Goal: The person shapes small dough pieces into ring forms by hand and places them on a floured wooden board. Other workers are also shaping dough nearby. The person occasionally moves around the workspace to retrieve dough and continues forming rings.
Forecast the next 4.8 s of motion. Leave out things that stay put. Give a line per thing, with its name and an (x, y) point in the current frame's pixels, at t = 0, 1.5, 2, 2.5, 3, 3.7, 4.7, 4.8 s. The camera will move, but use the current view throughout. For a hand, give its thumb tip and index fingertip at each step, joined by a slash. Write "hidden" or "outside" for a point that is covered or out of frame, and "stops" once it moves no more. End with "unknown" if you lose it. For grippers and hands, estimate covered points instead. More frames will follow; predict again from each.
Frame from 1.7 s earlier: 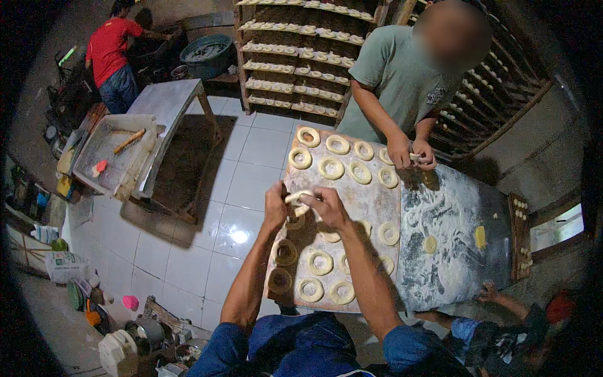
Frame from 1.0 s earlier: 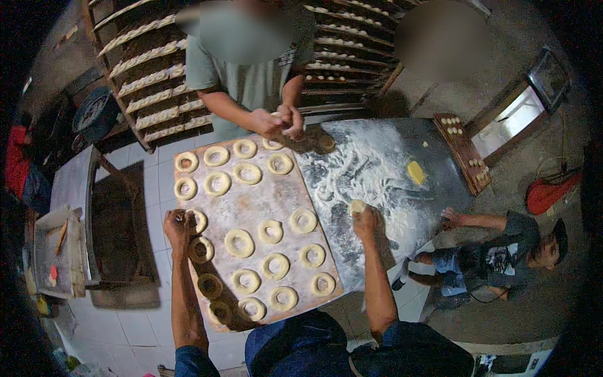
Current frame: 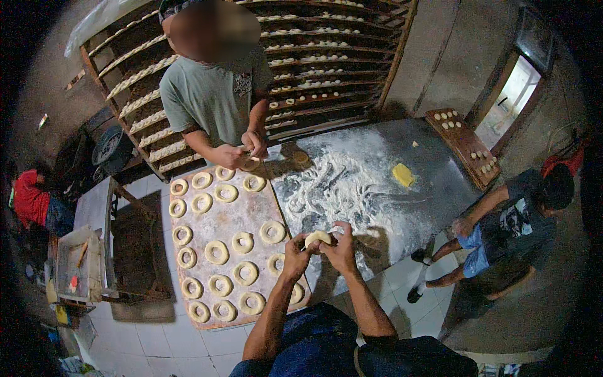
small pale dough piece: (318, 238) (275, 268) (256, 266) (188, 227) (207, 227) stops
left hand: (318, 241)/(317, 237) (263, 253)/(278, 259) (245, 252)/(258, 258) (188, 227)/(185, 230) (204, 233)/(198, 233) (241, 239)/(233, 231) (245, 331)/(242, 327) (251, 328)/(248, 323)
right hand: (321, 243)/(334, 227) (285, 248)/(287, 260) (264, 252)/(269, 258) (199, 232)/(209, 214) (289, 270)/(285, 257) (343, 257)/(345, 249) (256, 241)/(257, 236) (258, 233)/(260, 230)

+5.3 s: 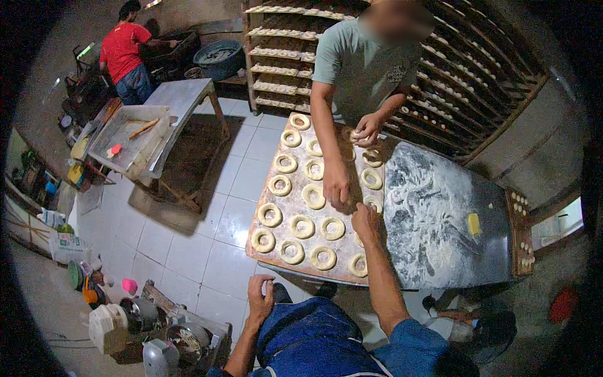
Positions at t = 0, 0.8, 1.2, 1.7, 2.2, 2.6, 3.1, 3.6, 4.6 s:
left hand: (270, 282)/(271, 279) (277, 265)/(247, 256) (276, 264)/(243, 250) (275, 264)/(242, 250) (275, 264)/(242, 250) (275, 264)/(243, 250) (274, 264)/(243, 251) (273, 263)/(245, 250) (161, 279)/(159, 276)
right hand: (359, 212)/(360, 207) (401, 289)/(411, 275) (394, 291)/(405, 275) (390, 292)/(405, 273) (392, 291)/(405, 273) (392, 292)/(403, 275) (390, 291)/(403, 275) (393, 288)/(403, 270) (132, 249)/(134, 257)

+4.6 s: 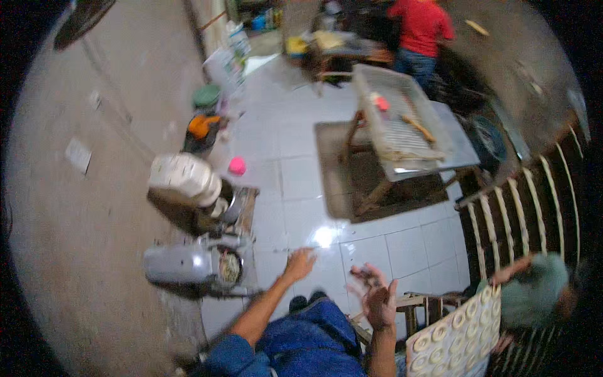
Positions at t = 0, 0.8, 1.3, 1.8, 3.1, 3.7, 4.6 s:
large yellow dough mass: (330, 41) (330, 41) (330, 41) (330, 41) (326, 39) (327, 35) (315, 17)
black-handled knife: hidden hidden (347, 49) (347, 49) (347, 49) (340, 46) (326, 32)
left hand: (315, 258)/(311, 249) (279, 224)/(280, 223) (252, 119)/(251, 121) (284, 72)/(285, 74) (325, 44)/(325, 46) (321, 37)/(320, 40) (310, 18)/(309, 19)
right hand: (395, 276)/(370, 265) (346, 103)/(346, 109) (315, 79)/(316, 73) (325, 51)/(328, 45) (335, 53)/(339, 54) (331, 49)/(333, 51) (314, 36)/(316, 38)

